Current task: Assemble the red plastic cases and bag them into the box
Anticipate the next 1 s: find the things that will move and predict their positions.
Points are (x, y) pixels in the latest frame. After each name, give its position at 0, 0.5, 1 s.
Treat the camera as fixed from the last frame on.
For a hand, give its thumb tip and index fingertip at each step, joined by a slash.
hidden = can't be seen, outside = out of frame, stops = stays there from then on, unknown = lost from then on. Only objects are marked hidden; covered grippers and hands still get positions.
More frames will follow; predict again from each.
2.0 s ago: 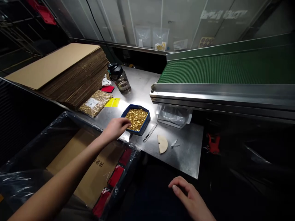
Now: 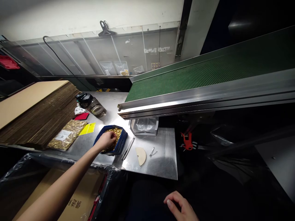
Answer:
pinch of small brass inserts: (114, 134) (112, 132) (175, 175)
left hand: (119, 137)/(115, 138) (117, 132)/(114, 135) (179, 176)/(180, 177)
right hand: (167, 199)/(165, 204) (169, 198)/(166, 204) (178, 177)/(173, 174)

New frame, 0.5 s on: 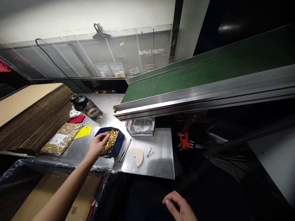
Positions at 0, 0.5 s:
pinch of small brass inserts: (108, 134) (171, 175)
left hand: (113, 134)/(110, 137) (174, 175)/(175, 176)
right hand: (166, 198)/(164, 204) (173, 177)/(168, 173)

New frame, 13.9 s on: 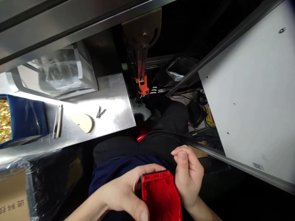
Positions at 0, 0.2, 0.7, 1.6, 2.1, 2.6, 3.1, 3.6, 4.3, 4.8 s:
red plastic case with black trim: (160, 197) (161, 198) (167, 206) (164, 203) (122, 201) (115, 201) (124, 185) (127, 178) (128, 177) (128, 180)
metal nail clipper: (100, 112) (100, 112) (100, 112) (100, 112) (100, 112) (102, 113) (139, 133) (135, 164) (133, 167) (132, 166)
left hand: outside/(168, 178) outside/(170, 179) outside/(176, 215) outside/(175, 192) (109, 184)/(141, 169) (97, 212)/(130, 171) (116, 189)/(137, 162) (128, 191)/(140, 157) (127, 196)/(140, 153) (126, 196)/(145, 158)
right hand: (180, 153)/(171, 156) (176, 149)/(170, 149) (155, 182)/(150, 187) (171, 159)/(170, 166) (134, 126)/(130, 127) (101, 116)/(98, 114) (136, 135)/(136, 134) (138, 171)/(133, 168) (135, 172)/(128, 168) (136, 175)/(127, 165)

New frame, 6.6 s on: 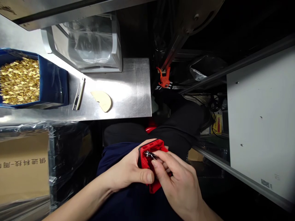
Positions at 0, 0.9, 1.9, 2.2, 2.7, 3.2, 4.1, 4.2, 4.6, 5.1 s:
red plastic case with black trim: (153, 163) (153, 179) (152, 178) (152, 178) (152, 178) (153, 178) (153, 163) stops
metal nail clipper: (151, 156) (152, 156) (157, 154) (153, 155) (153, 155) (155, 156) (154, 161) (152, 162) stops
left hand: (155, 179)/(162, 144) (150, 181)/(171, 164) (146, 177)/(167, 171) (148, 177)/(169, 170) (148, 175)/(169, 173) (148, 178)/(170, 172) (156, 189)/(161, 144) (157, 190)/(161, 144) (159, 190)/(161, 145) (158, 186)/(162, 145)
right hand: (157, 161)/(151, 155) (165, 167)/(157, 155) (167, 163)/(161, 153) (165, 166)/(156, 154) (169, 166)/(158, 154) (170, 166)/(160, 156) (157, 170)/(155, 170) (156, 170)/(153, 171) (153, 165)/(151, 172) (152, 165)/(152, 174)

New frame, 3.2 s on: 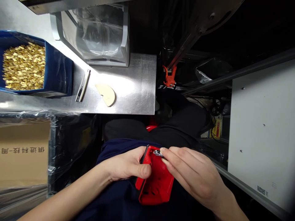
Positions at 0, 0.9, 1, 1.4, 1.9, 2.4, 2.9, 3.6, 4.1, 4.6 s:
red plastic case with black trim: (155, 176) (156, 161) (155, 161) (154, 161) (155, 161) (156, 162) (138, 156) (144, 149) (147, 142) (155, 145)
metal nail clipper: (158, 153) (156, 159) (154, 159) (153, 159) (153, 160) (172, 151) (140, 94) stops
left hand: (152, 175)/(172, 170) (159, 187)/(164, 142) (160, 188)/(163, 142) (162, 188)/(163, 143) (162, 183)/(164, 144) (157, 175)/(162, 142) (147, 152)/(143, 131) (147, 133)/(150, 126) (141, 119)/(148, 119) (155, 135)/(163, 137)
right hand: (173, 164)/(163, 154) (159, 168)/(157, 168) (157, 167)/(155, 169) (155, 163)/(153, 169) (154, 162)/(153, 171) (172, 155)/(168, 156) (138, 97)/(140, 94) (143, 176)/(141, 168) (152, 150)/(149, 158) (156, 146)/(153, 154)

